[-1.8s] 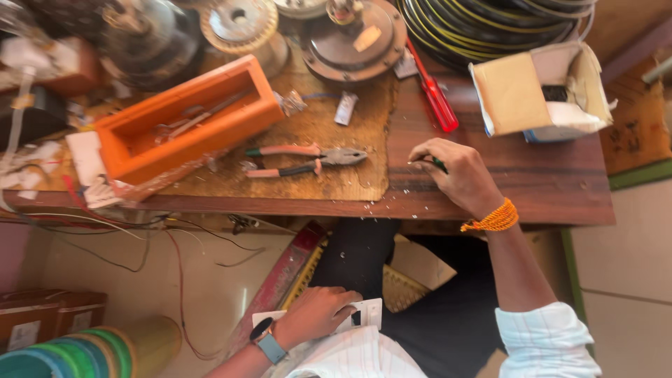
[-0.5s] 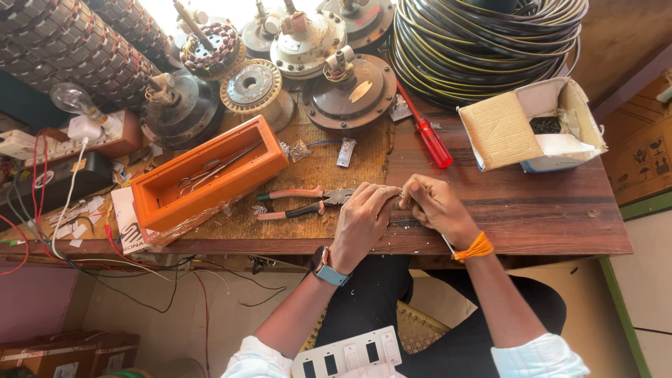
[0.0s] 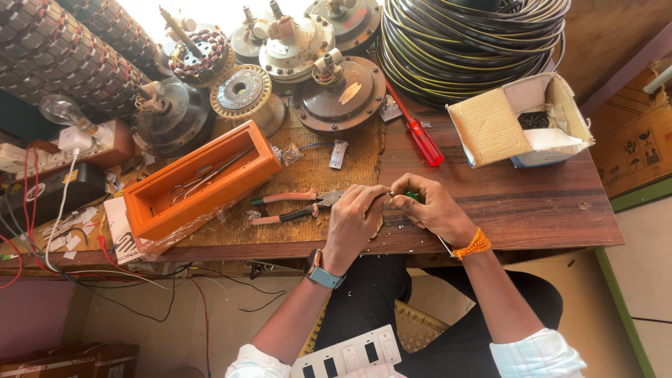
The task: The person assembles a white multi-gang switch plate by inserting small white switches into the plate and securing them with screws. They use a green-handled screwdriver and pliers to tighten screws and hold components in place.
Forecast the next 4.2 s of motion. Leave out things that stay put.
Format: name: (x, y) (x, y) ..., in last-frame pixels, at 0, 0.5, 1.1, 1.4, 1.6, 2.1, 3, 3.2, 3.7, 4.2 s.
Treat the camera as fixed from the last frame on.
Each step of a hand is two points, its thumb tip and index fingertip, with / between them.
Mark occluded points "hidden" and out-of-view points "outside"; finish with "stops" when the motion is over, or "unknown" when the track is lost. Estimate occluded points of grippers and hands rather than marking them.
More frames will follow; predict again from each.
green-handled screwdriver: (425, 213) (427, 225) (424, 216) (427, 225) (429, 227) (424, 215) (425, 214) (424, 214) (426, 224) (426, 226)

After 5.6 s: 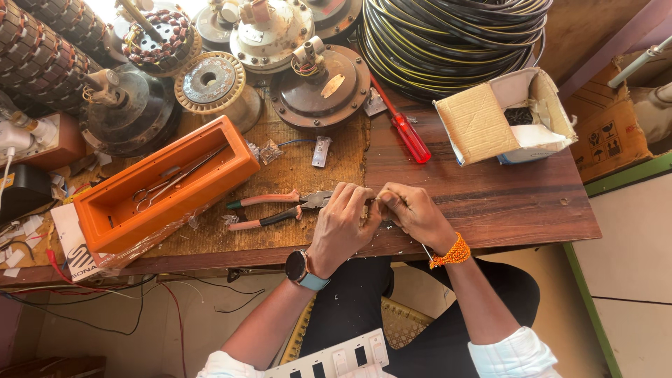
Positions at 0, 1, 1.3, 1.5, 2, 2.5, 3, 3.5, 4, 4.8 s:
green-handled screwdriver: (417, 231) (413, 224) (413, 224) (421, 232) (420, 215) (416, 221) (418, 216) (423, 222) (426, 229) (410, 206)
left hand: (375, 206)/(371, 197) (375, 212)/(369, 209) (379, 203)/(369, 206) (384, 206)/(376, 194) (374, 204)/(377, 190) (376, 200)/(372, 198) (379, 206)/(380, 191) (380, 202)/(381, 191) (383, 199)/(379, 192) (371, 262)/(354, 263)
right hand: (382, 196)/(381, 209) (378, 212)/(378, 208) (379, 205)/(378, 209) (382, 198)/(381, 208) (384, 198)/(384, 196) (382, 203)/(383, 199) (383, 198)/(386, 199) (385, 201)/(390, 205) (385, 200)/(386, 206) (382, 191)/(381, 191)

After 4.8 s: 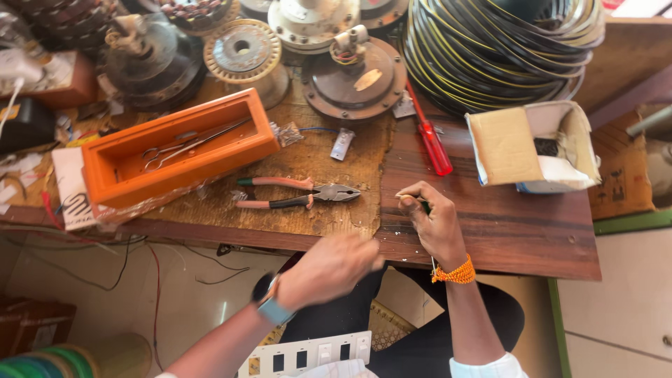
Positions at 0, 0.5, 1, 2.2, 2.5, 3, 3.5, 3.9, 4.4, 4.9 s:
white multi-gang switch plate: (307, 356) (317, 355) (374, 238) (389, 217) (383, 215) (385, 221) (382, 221) (374, 215) (391, 204) (352, 186)
green-handled screwdriver: (426, 218) (422, 219) (464, 229) hidden hidden (405, 221) (398, 209) (418, 219) (422, 215) (438, 228)
small metal screw: (399, 196) (386, 203) (445, 187) hidden hidden hidden hidden hidden hidden hidden
left hand: (378, 266)/(360, 264) (316, 347)/(311, 349) (335, 238)/(328, 248) (378, 226)/(371, 223) (377, 214)/(368, 212) (378, 190)/(370, 200) (371, 188)/(363, 203) (378, 188)/(370, 184) (403, 181)/(388, 181) (363, 172)/(374, 182)
right hand: (402, 198)/(399, 197) (393, 198)/(390, 193) (450, 187)/(448, 184) (392, 221)/(392, 204) (391, 214)/(394, 200) (371, 209)/(382, 194) (370, 200)/(373, 192) (416, 178)/(413, 178) (445, 176)/(440, 174) (444, 189)/(440, 188)

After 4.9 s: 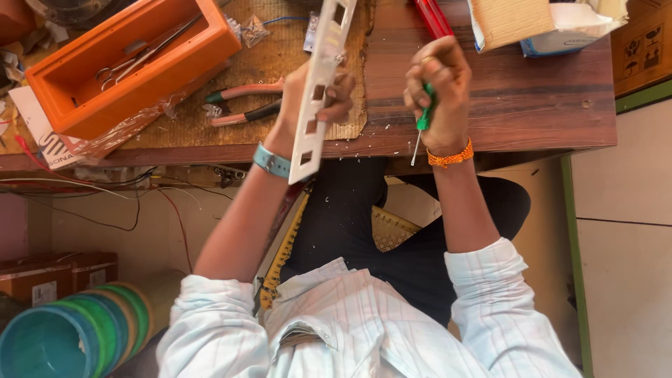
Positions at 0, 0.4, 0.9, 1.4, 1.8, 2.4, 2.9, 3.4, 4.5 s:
white multi-gang switch plate: (320, 84) (353, 99) (356, 103) (353, 101) (357, 96) (353, 95) (352, 94) (345, 99) (294, 122)
green-handled screwdriver: (424, 116) (409, 109) (400, 114) (402, 111) (406, 98) (400, 100) (404, 106) (414, 120) hidden
left hand: (329, 60)/(343, 71) (354, 94)/(365, 105) (352, 90)/(366, 94) (353, 87)/(385, 70) (354, 86)/(373, 108) (351, 88)/(372, 100) (350, 82)/(383, 72) (339, 80)/(378, 63) (290, 121)/(329, 93)
right hand: (428, 64)/(424, 65) (379, 75)/(377, 78) (375, 73)/(372, 80) (373, 77)/(373, 85) (373, 73)/(378, 79) (368, 74)/(368, 75) (391, 85)/(373, 80) (408, 61)/(399, 61) (372, 79)/(371, 79)

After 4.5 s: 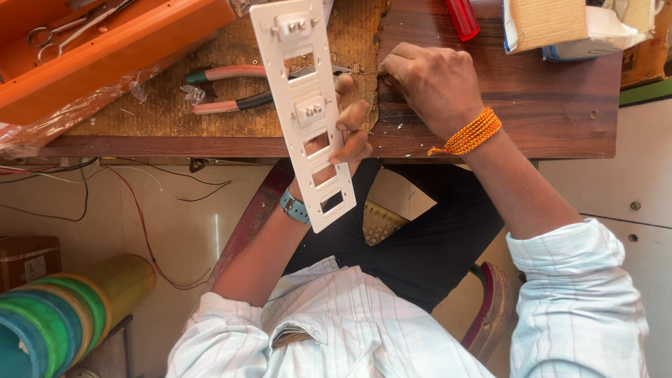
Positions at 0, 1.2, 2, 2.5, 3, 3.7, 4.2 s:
white multi-gang switch plate: (307, 116) (368, 109) (371, 107) (367, 103) (371, 101) (374, 105) (377, 106)
green-handled screwdriver: hidden (425, 105) hidden hidden hidden hidden (497, 104)
left hand: (303, 115)/(349, 85) (369, 96)/(384, 109) (371, 92)/(384, 109) (369, 89)/(378, 107) (373, 87)/(382, 108) (373, 89)/(380, 112) (349, 90)/(368, 95)
right hand: (392, 71)/(391, 70) (386, 95)/(389, 82) (385, 88)/(392, 82) (408, 87)/(392, 79) (424, 85)/(397, 82) (428, 78)/(398, 79) (501, 90)/(523, 60)

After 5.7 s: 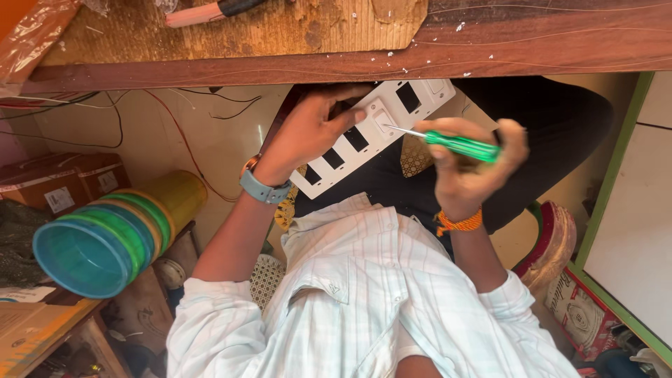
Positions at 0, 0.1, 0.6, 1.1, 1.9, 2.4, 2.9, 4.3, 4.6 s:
green-handled screwdriver: (446, 142) (435, 142) (414, 130) (384, 137) (388, 126) (390, 120) (381, 114) hidden (398, 131)
left hand: (363, 117)/(365, 91) (366, 122)/(367, 91) (371, 123)/(369, 91) (358, 120)/(359, 90) (361, 112)/(357, 86) (359, 119)/(355, 90) (357, 117)/(346, 88) stops
right hand: (436, 149)/(503, 116) (423, 147)/(481, 124) (411, 136)/(409, 129) (385, 144)/(358, 132) (390, 139)/(378, 114) (387, 142)/(379, 104) (380, 139)/(369, 100) (381, 142)/(366, 102) (381, 147)/(373, 114)

